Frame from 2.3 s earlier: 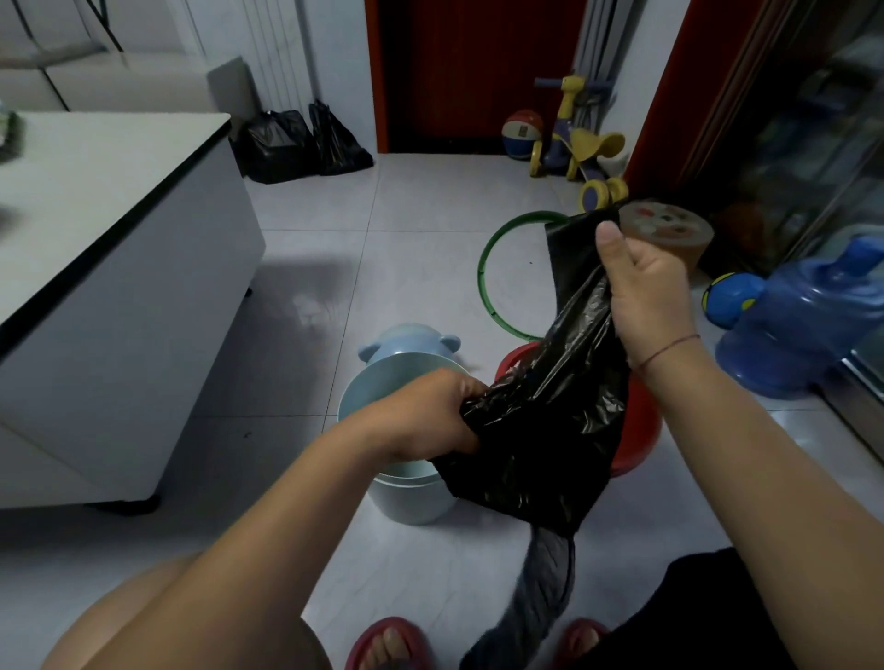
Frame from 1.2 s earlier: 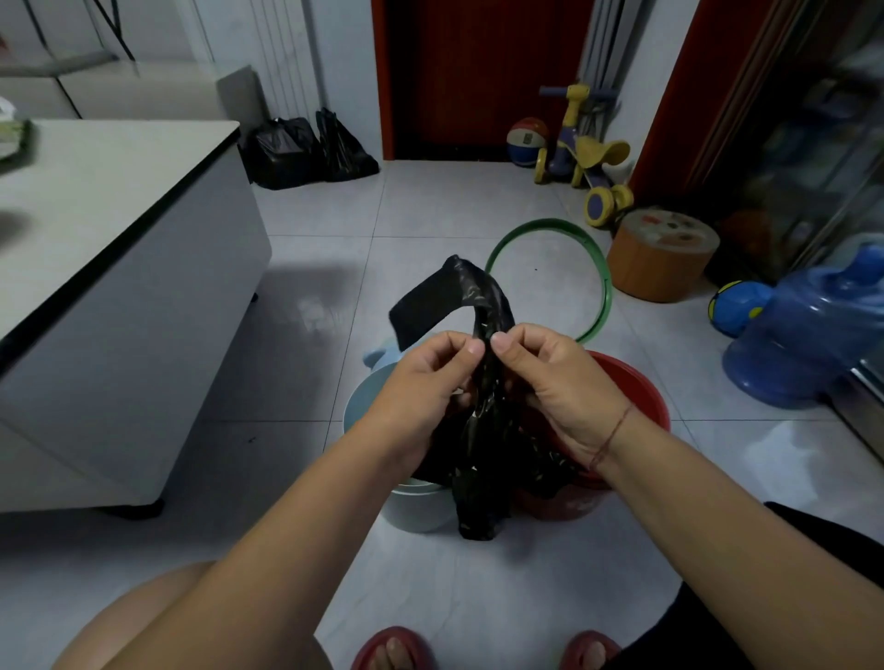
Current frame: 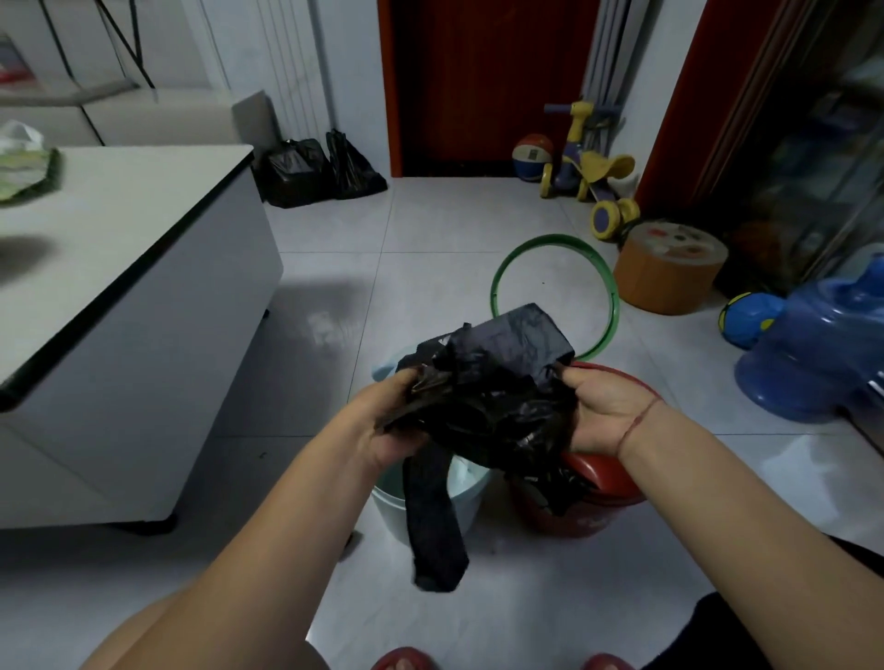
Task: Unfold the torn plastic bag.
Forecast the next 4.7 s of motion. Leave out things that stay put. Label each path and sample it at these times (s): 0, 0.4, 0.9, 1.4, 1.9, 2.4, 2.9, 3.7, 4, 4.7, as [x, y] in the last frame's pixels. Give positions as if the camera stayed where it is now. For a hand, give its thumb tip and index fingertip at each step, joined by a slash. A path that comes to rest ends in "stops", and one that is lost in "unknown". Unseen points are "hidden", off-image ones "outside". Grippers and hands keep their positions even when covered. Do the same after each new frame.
black plastic trash bag: [483, 407] [479, 401] [494, 401] [484, 355] [490, 386] [484, 384] [498, 368] [493, 384] [488, 376] [465, 374]
left hand: [434, 375]/[449, 377] [400, 352]/[422, 364] [477, 380]/[487, 386] [389, 329]/[434, 326] [446, 356]/[457, 360] [441, 372]/[452, 360] [423, 326]/[454, 331] [451, 375]/[452, 371] [429, 358]/[441, 354] [367, 371]/[374, 359]
right hand: [541, 366]/[515, 378] [533, 365]/[501, 389] [532, 330]/[500, 340] [569, 318]/[515, 338] [537, 346]/[510, 340] [533, 372]/[501, 365] [559, 324]/[504, 334] [513, 379]/[494, 354] [532, 356]/[509, 354] [543, 341]/[562, 306]

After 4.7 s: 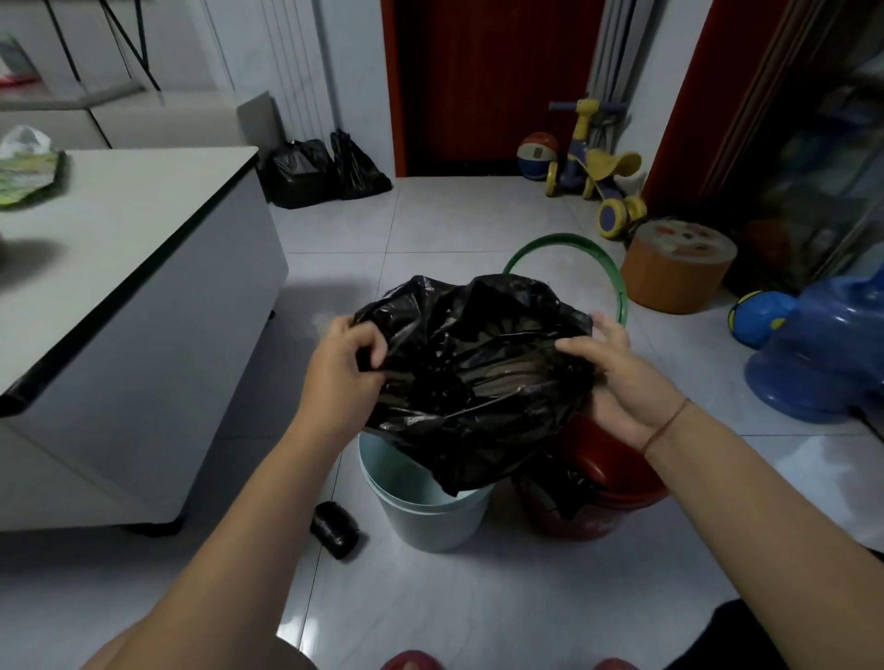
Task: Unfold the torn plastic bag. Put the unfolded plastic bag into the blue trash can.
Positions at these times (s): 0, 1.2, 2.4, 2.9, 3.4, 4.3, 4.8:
black plastic trash bag: [472, 376] [438, 410] [431, 449] stops
left hand: [374, 373]/[380, 361] [439, 433]/[401, 334] [403, 420]/[395, 412] [405, 403]/[385, 388] [383, 394]/[371, 393] [375, 521]/[360, 502] [378, 433]/[369, 410]
right hand: [552, 343]/[570, 306] [451, 420]/[461, 338] [449, 408]/[458, 399] [453, 373]/[468, 389] [456, 378]/[475, 372] [494, 524]/[494, 495] [488, 457]/[487, 442]

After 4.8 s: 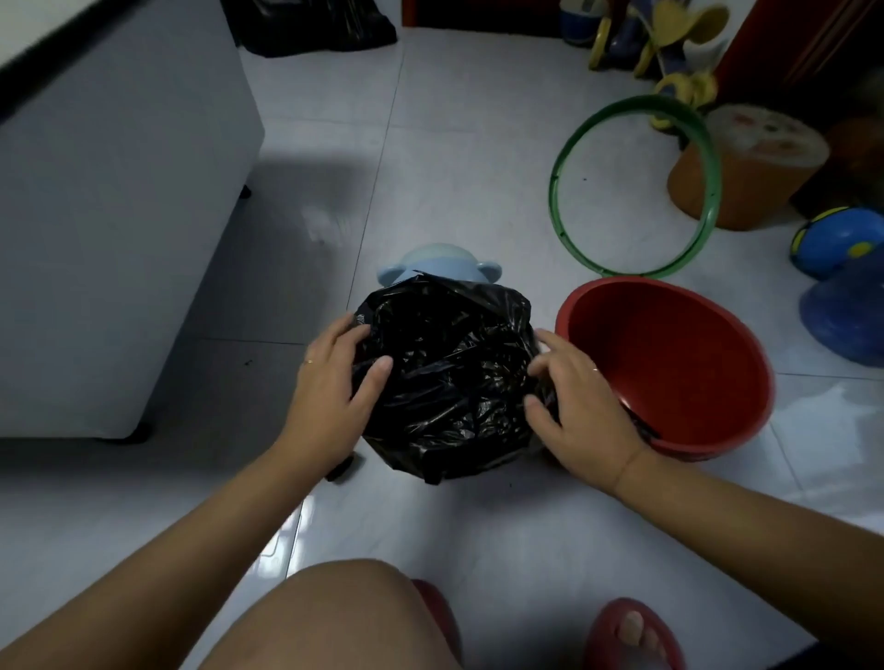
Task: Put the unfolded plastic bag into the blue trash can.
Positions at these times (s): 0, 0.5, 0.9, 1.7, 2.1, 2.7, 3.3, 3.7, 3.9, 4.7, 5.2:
black plastic trash bag: [449, 376] [450, 360] [443, 366] [435, 371] [446, 385] [442, 390] [441, 390] [442, 396] [441, 393] stops
left hand: [384, 354]/[371, 323] [433, 328]/[384, 287] [377, 331]/[380, 294] [417, 424]/[388, 392] [425, 451]/[393, 426] [405, 449]/[396, 458] [392, 477]/[393, 488] [376, 424]/[393, 435] [364, 409]/[388, 431] [323, 407]/[358, 423] [410, 369]/[414, 392]
right hand: [528, 395]/[527, 375] [473, 316]/[509, 282] [472, 305]/[506, 294] [484, 388]/[490, 388] [511, 429]/[513, 432] [483, 474]/[511, 452] [508, 486]/[520, 483] [528, 426]/[520, 431] [521, 416]/[507, 412] [537, 422]/[524, 420] [430, 366]/[432, 388]

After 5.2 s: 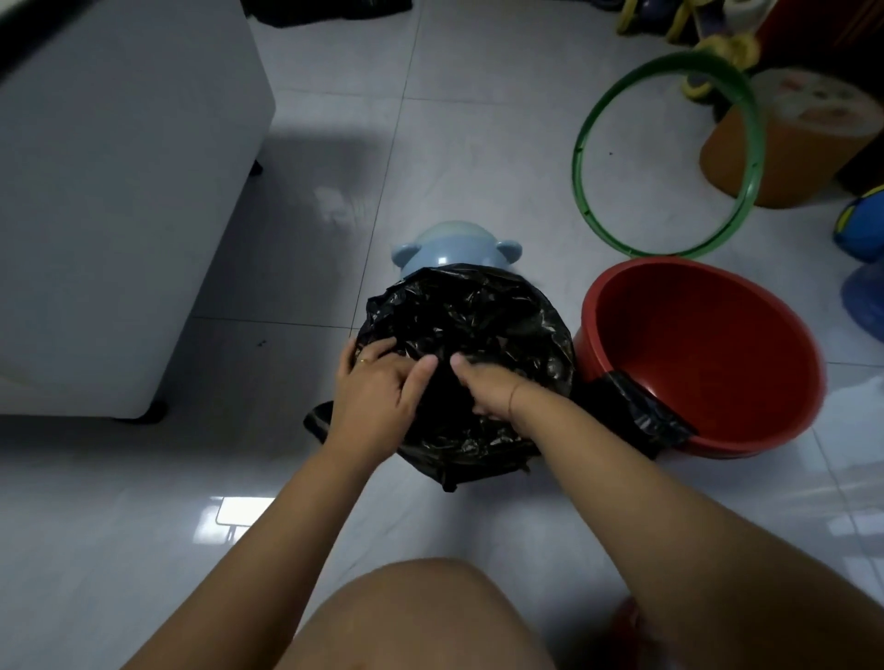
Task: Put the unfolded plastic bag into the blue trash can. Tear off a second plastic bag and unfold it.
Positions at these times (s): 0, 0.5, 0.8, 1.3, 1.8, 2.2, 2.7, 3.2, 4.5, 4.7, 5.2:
black plastic trash bag: [463, 373] [456, 367] [459, 366] [464, 363] [461, 365] [460, 364] [506, 382] stops
folded black plastic trash bag: [638, 413] [638, 413] [638, 413] [638, 413] [638, 413] [638, 413] [638, 413] [622, 409] [755, 329] [744, 314] [812, 313]
left hand: [428, 353]/[432, 377] [439, 314]/[461, 361] [459, 302]/[489, 330] [399, 244]/[433, 298] [428, 328]/[465, 360] [431, 320]/[461, 362] [615, 303]/[582, 340] [651, 359]/[584, 369] [859, 180]/[811, 263] [819, 196]/[792, 223] outside/[869, 234]
right hand: [448, 350]/[449, 372] [448, 318]/[434, 363] [453, 288]/[442, 349] [443, 346]/[432, 413] [450, 295]/[443, 316] [450, 307]/[442, 336] [706, 332]/[693, 361] [781, 350]/[727, 395] [794, 305]/[773, 268] [865, 267]/[776, 253] outside/[850, 240]

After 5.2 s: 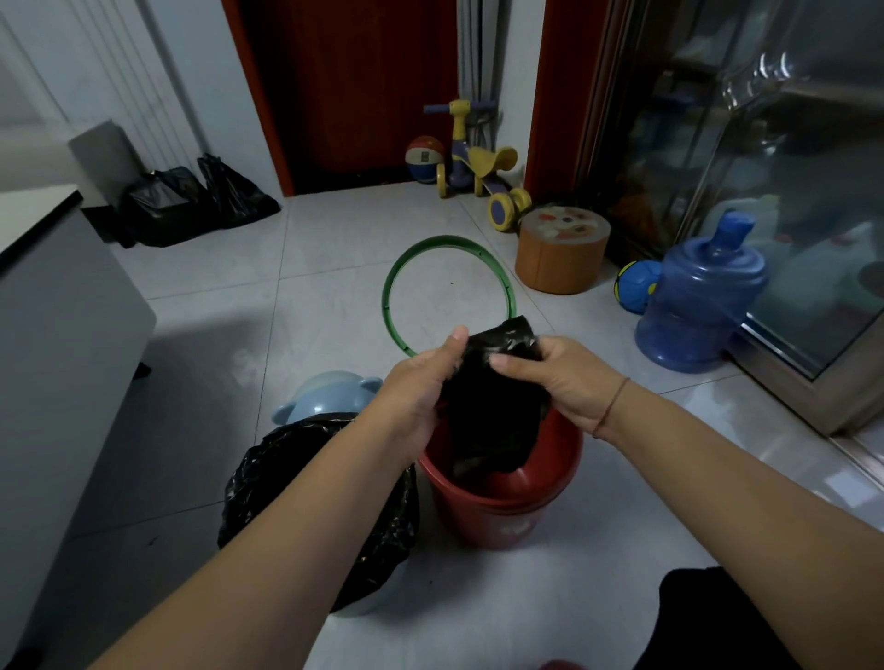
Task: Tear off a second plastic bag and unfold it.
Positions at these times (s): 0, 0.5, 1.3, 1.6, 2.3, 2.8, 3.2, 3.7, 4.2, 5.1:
folded black plastic trash bag: [495, 398] [479, 396] [480, 405] [489, 404] [478, 410] [482, 413] [491, 411] [496, 410] [494, 402] [497, 393]
left hand: [468, 329]/[485, 351] [473, 358]/[482, 331] [457, 340]/[461, 348] [465, 332]/[467, 349] [470, 327]/[473, 342] [483, 342]/[485, 341] [477, 338]/[486, 332] [480, 343]/[478, 339] [472, 337]/[482, 335] [479, 345]/[483, 333]
right hand: [492, 363]/[479, 356] [496, 348]/[492, 337] [498, 331]/[484, 349] [510, 320]/[512, 337] [466, 347]/[482, 348] [479, 336]/[477, 346] [480, 343]/[465, 357] [480, 347]/[471, 356] [482, 335]/[477, 336] [484, 341]/[486, 342]

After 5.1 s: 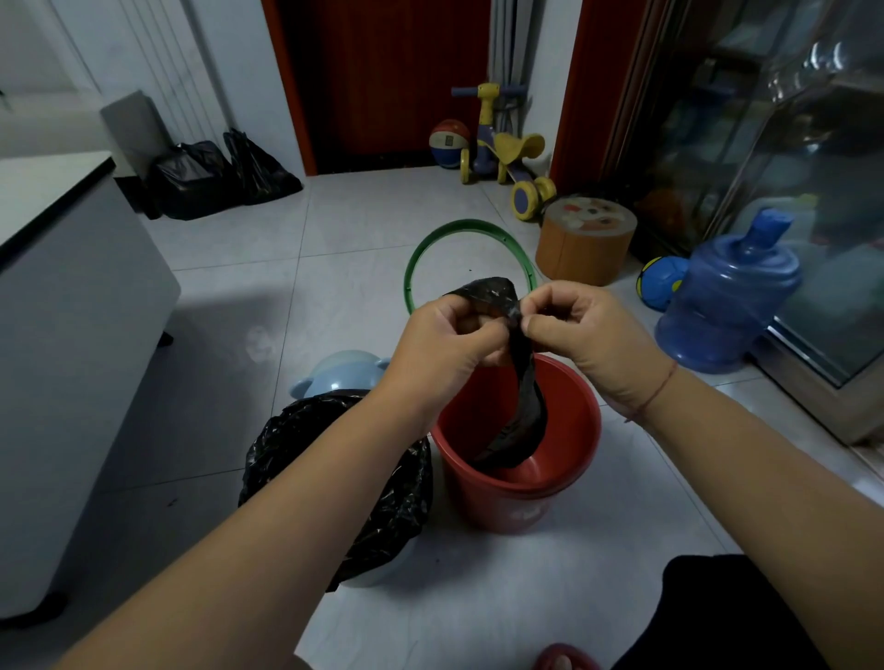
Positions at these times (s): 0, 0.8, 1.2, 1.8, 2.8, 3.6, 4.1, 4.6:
folded black plastic trash bag: [524, 376] [517, 384] [516, 385] [522, 385] [505, 391] [525, 383] [541, 375] [549, 368]
left hand: [510, 325]/[516, 313] [503, 330]/[504, 347] [496, 336]/[501, 346] [495, 328]/[501, 320] [494, 315]/[515, 321] [479, 331]/[489, 319] [517, 336]/[516, 319] [526, 316]/[520, 316]
right hand: [515, 322]/[519, 322] [517, 328]/[521, 330] [507, 329]/[507, 320] [507, 326]/[510, 321] [511, 332]/[498, 337] [512, 286]/[526, 299] [527, 261]/[540, 278] [547, 250]/[554, 269]

